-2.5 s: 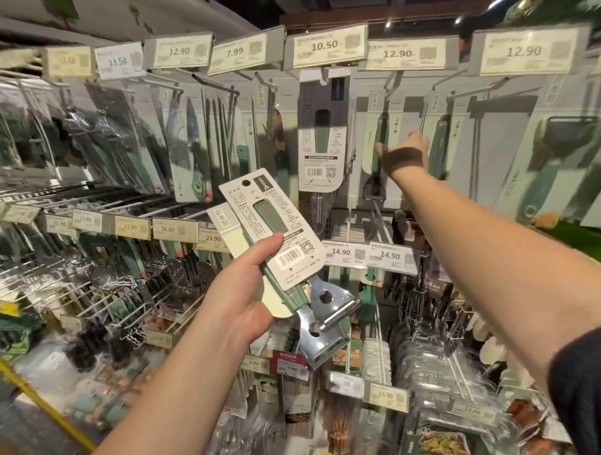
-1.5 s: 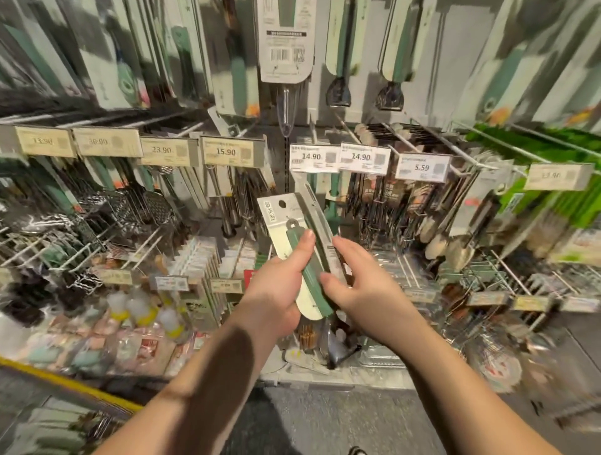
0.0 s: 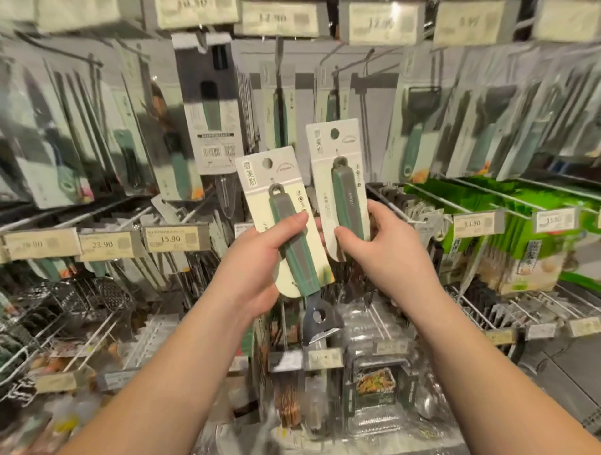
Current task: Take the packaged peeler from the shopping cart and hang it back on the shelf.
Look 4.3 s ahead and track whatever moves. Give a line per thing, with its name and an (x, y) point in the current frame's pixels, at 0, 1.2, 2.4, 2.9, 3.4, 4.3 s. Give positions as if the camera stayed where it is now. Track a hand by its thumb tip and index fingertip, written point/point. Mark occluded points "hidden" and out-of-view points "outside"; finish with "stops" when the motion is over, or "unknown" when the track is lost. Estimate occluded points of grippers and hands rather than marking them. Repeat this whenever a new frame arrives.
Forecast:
green-handled peeler on card: (345, 197) (349, 117) (334, 119) stops
green-handled peeler on card: (293, 239) (287, 200) (271, 209) (278, 203) (301, 170) (292, 124)
left hand: (306, 220)/(311, 217) (298, 172)/(305, 172) (282, 182)/(282, 179) (292, 180)/(293, 184) (315, 158)/(303, 160) (297, 124)/(260, 109)
right hand: (338, 227)/(342, 206) (339, 138)/(355, 136) (328, 138)/(356, 123) (305, 222)/(299, 229) (301, 210)/(295, 201) (302, 133)/(292, 150)

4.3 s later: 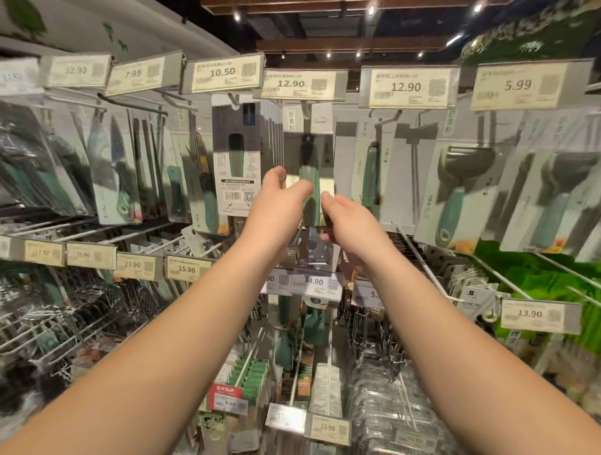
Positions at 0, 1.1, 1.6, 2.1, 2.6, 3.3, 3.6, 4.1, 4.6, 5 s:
green-handled peeler on card: (309, 178) (314, 163) (314, 163) (316, 172) stops
left hand: (311, 181)/(283, 161) (319, 174)/(300, 164) (316, 182)/(299, 171) (257, 276)/(265, 259) outside outside outside outside outside outside
right hand: (321, 188)/(313, 201) (330, 177)/(329, 180) (333, 184)/(335, 183) (316, 233)/(315, 229) outside outside outside outside outside outside

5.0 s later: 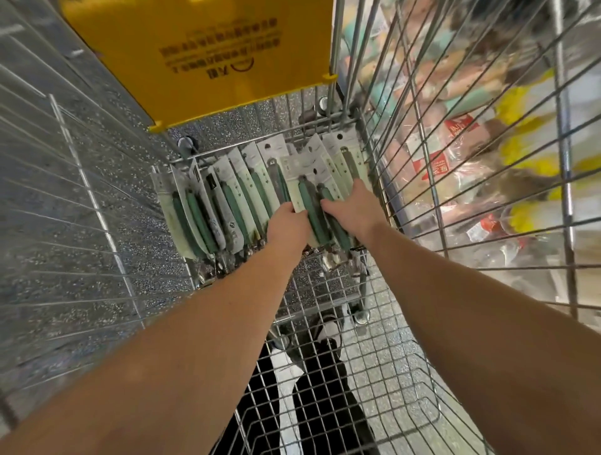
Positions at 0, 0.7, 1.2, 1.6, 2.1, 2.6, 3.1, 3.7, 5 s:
green-handled peeler on card: (334, 214) (345, 358) outside hidden hidden hidden hidden hidden hidden
green-handled peeler on card: (311, 208) (294, 339) outside hidden hidden hidden hidden hidden hidden
left hand: (303, 212)/(309, 215) (309, 310)/(317, 316) unknown
right hand: (322, 198)/(346, 186) (335, 309)/(362, 264) unknown

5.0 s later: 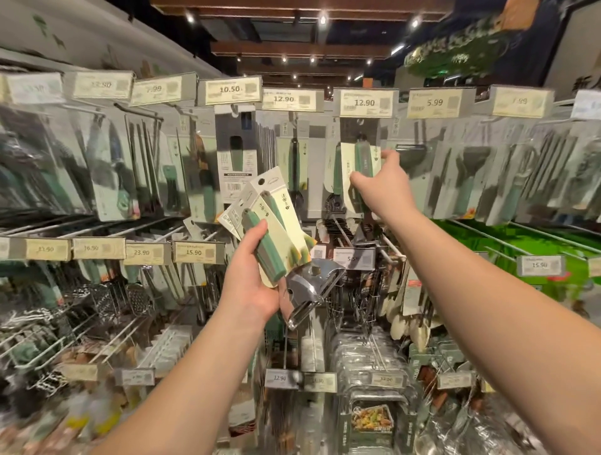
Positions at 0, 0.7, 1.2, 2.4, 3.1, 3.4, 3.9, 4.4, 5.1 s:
green-handled peeler on card: (362, 167) (352, 170) (346, 163) (337, 164) (328, 164) stops
green-handled peeler on card: (286, 230) (265, 225) (273, 216) (257, 229) (249, 284) (247, 284) (267, 272) (302, 205) (297, 176)
green-handled peeler on card: (268, 251) (243, 247) (254, 239) (239, 252) (223, 312) (204, 320) (174, 308) (191, 258) (210, 225)
left hand: (273, 220)/(287, 224) (250, 219)/(264, 221) (259, 211)/(275, 212) (243, 223)/(261, 224) (229, 288)/(246, 283) (210, 291)/(218, 286) (182, 283)/(194, 279) (198, 232)/(208, 227) (221, 201)/(230, 199)
right hand: (357, 173)/(384, 151) (345, 174)/(357, 173) (338, 167)/(359, 160) (322, 172)/(338, 170) (253, 263)/(260, 286) (260, 265)/(265, 284) (272, 245)/(275, 266) (306, 182)/(305, 199) (305, 154)/(308, 159)

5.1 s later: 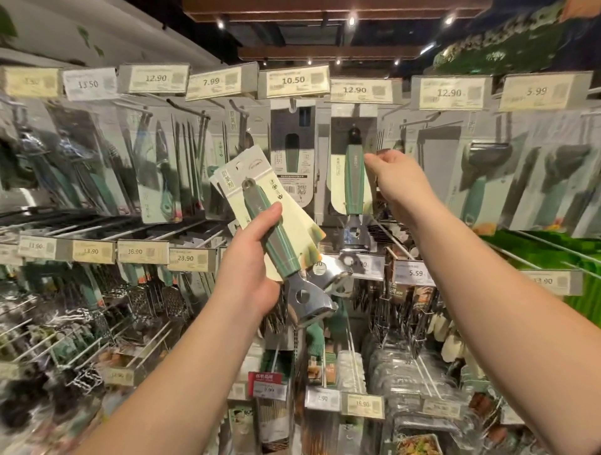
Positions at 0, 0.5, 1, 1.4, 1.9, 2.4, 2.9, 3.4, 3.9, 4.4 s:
green-handled peeler on card: (354, 178) (347, 168) (344, 165) stops
green-handled peeler on card: (272, 233) (277, 228) (276, 230) (275, 232) (274, 240) (298, 266) (338, 275) (379, 259) (436, 194) (434, 174)
green-handled peeler on card: hidden hidden hidden hidden hidden hidden hidden (337, 253) (347, 235) (343, 228)
left hand: (286, 205)/(294, 204) (289, 205)/(294, 203) (289, 205)/(291, 200) (289, 206)/(291, 204) (287, 217)/(291, 214) (314, 246)/(310, 241) (349, 269)/(348, 262) (365, 261)/(360, 250) (360, 234)/(351, 216) (356, 226)/(350, 210)
right hand: (369, 153)/(369, 159) (357, 155)/(359, 159) (354, 155)/(354, 166) (352, 154)/(354, 167) (353, 175)/(356, 177) (311, 261)/(315, 245) (336, 305)/(347, 277) (371, 273)/(375, 264) (424, 206)/(446, 196) (425, 182)/(441, 172)

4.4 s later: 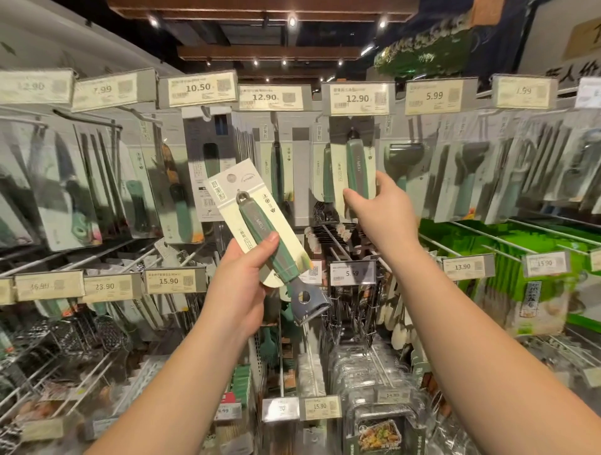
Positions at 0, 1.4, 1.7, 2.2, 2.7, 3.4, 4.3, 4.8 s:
green-handled peeler on card: (356, 176) (333, 167) stops
green-handled peeler on card: (267, 239) (257, 240) (259, 241) (259, 245) (293, 219) (292, 186) (284, 181) (281, 170)
left hand: (279, 237)/(274, 220) (268, 239)/(262, 219) (270, 241)/(265, 222) (272, 244)/(267, 226) (305, 227)/(299, 210) (296, 191)/(289, 186) (298, 186)/(261, 173) (276, 170)/(284, 180)
right hand: (348, 185)/(364, 173) (327, 185)/(350, 177) (327, 183)/(351, 174) (326, 211)/(332, 204) (308, 248)/(304, 247) (293, 209)/(296, 202) (288, 194)/(294, 188) (278, 189)/(294, 177)

